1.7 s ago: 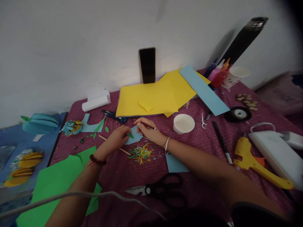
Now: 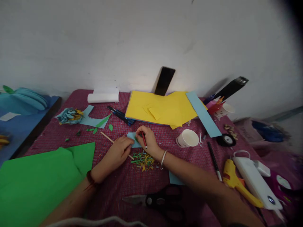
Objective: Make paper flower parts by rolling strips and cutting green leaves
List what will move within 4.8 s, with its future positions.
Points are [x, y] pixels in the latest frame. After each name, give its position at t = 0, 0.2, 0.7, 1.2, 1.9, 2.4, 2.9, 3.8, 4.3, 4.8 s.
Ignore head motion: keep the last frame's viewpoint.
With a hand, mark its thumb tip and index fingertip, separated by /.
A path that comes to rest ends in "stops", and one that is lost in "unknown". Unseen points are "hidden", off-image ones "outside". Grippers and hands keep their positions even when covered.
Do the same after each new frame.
red pencil: [144, 139] [143, 139] [158, 130] [154, 134] [155, 136] [155, 136] [156, 134] [156, 136] stops
left hand: [130, 146]/[134, 146] [136, 149]/[138, 145] [135, 151]/[139, 144] [138, 155]/[139, 144] [137, 154]/[138, 144] [137, 152]/[137, 140] [137, 150]/[138, 140] [137, 152]/[138, 144] stops
right hand: [137, 136]/[137, 135] [138, 136]/[137, 136] [150, 127]/[143, 131] [145, 135]/[144, 138] [147, 137]/[146, 140] [147, 137]/[146, 140] [148, 136]/[147, 138] [147, 136]/[146, 138] stops

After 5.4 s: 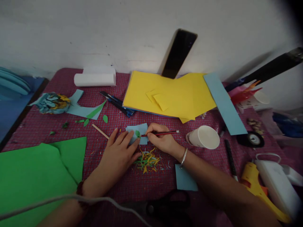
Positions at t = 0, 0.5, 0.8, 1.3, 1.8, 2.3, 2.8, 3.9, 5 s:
red pencil: [160, 134] [166, 127] [163, 133] [163, 133] [166, 131] [166, 132] [164, 131] [165, 130] [158, 133]
small green paper leaf: [106, 119] [106, 119] [106, 119] [106, 119] [106, 119] [104, 118] [105, 117] [136, 134] [136, 134]
left hand: [137, 150]/[139, 141] [132, 138]/[135, 135] [133, 134]/[137, 131] [127, 137]/[130, 138] unknown
right hand: [149, 134]/[148, 138] [155, 126]/[154, 128] [153, 132]/[152, 135] [153, 133]/[152, 137] [155, 131]/[154, 134] [155, 131]/[153, 134] [155, 132]/[154, 135] [155, 130]/[154, 134] [147, 133]/[145, 136]

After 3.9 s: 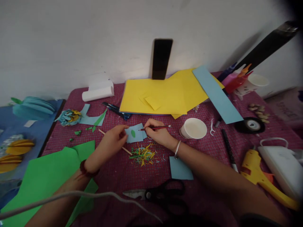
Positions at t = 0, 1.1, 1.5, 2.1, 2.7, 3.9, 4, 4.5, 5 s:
red pencil: [156, 127] [150, 131] [151, 131] [151, 130] [152, 132] [152, 130] [152, 129] [153, 127] [152, 130]
left hand: [127, 136]/[130, 130] [133, 145]/[135, 139] [133, 145]/[135, 139] [132, 145]/[135, 139] [132, 145]/[135, 139] [132, 145]/[134, 140] [132, 145]/[135, 140] [130, 135]/[134, 135] [130, 135]/[130, 136]
right hand: [147, 128]/[146, 131] [142, 131]/[140, 134] [143, 133]/[141, 136] [142, 130]/[141, 134] [143, 133]/[141, 136] [143, 132]/[142, 135] [143, 131]/[143, 134] [144, 128]/[144, 130] [145, 131]/[144, 134]

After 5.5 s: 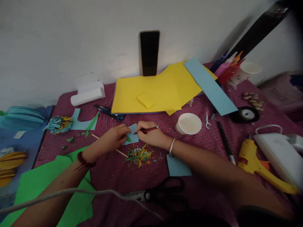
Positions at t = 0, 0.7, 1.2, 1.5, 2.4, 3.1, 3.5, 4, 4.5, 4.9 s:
left hand: [125, 136]/[130, 137] [126, 139]/[126, 144] [128, 141]/[130, 141] [126, 146]/[129, 141] [132, 149]/[133, 142] [131, 149]/[133, 143] [131, 148]/[131, 140] [127, 146]/[131, 136] [127, 149]/[132, 141] [127, 149]/[132, 140]

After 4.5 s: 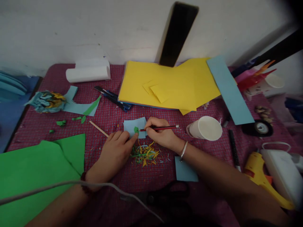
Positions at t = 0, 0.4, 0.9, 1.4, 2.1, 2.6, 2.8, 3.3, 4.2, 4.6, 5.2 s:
red pencil: [159, 128] [159, 128] [159, 129] [160, 128] [159, 130] [166, 120] [166, 124] [163, 126] stops
small green paper leaf: [136, 130] [137, 130] [137, 131] [136, 131] [137, 130] [138, 129] [137, 129] [138, 132] [138, 132] [137, 137] [105, 127]
left hand: [130, 144]/[136, 136] [131, 144]/[137, 135] [131, 145]/[137, 138] [132, 145]/[137, 138] [132, 145]/[137, 138] [130, 133]/[132, 136] [134, 130]/[138, 126] [135, 131]/[139, 131] [132, 136]/[142, 134] [132, 136]/[136, 138] [132, 137]/[133, 140]
right hand: [148, 128]/[147, 132] [148, 128]/[147, 131] [148, 128]/[147, 132] [148, 128]/[147, 133] [148, 131]/[147, 135] [153, 118]/[152, 120] [154, 123]/[153, 126] [153, 126]/[153, 129] stops

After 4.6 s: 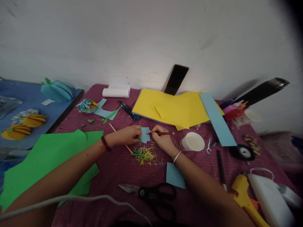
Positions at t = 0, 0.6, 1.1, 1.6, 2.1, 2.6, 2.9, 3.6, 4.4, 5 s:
red pencil: [161, 133] [161, 133] [161, 133] [164, 134] [200, 147] [202, 190] [198, 179] stops
small green paper leaf: [140, 140] [120, 128] [104, 119] hidden hidden hidden hidden hidden hidden hidden
long pointed green paper scrap: [112, 114] [112, 114] [112, 114] [114, 113] [119, 111] [148, 147] [154, 156] [120, 126] [121, 127] [137, 146]
left hand: [137, 139]/[139, 141] [137, 140]/[137, 142] [101, 119]/[102, 119] [111, 117]/[108, 119] [119, 119]/[114, 121] [145, 152]/[145, 152] [153, 158]/[151, 161] [122, 133]/[118, 132] [123, 131]/[120, 131] [139, 148]/[136, 150]
right hand: [154, 133]/[153, 135] [154, 133]/[152, 135] [155, 133]/[153, 135] [155, 129]/[152, 130] [179, 137]/[174, 136] [197, 181]/[188, 177] [197, 171]/[189, 163] [157, 163]/[153, 164] [232, 179]/[225, 175] [163, 202]/[154, 192]

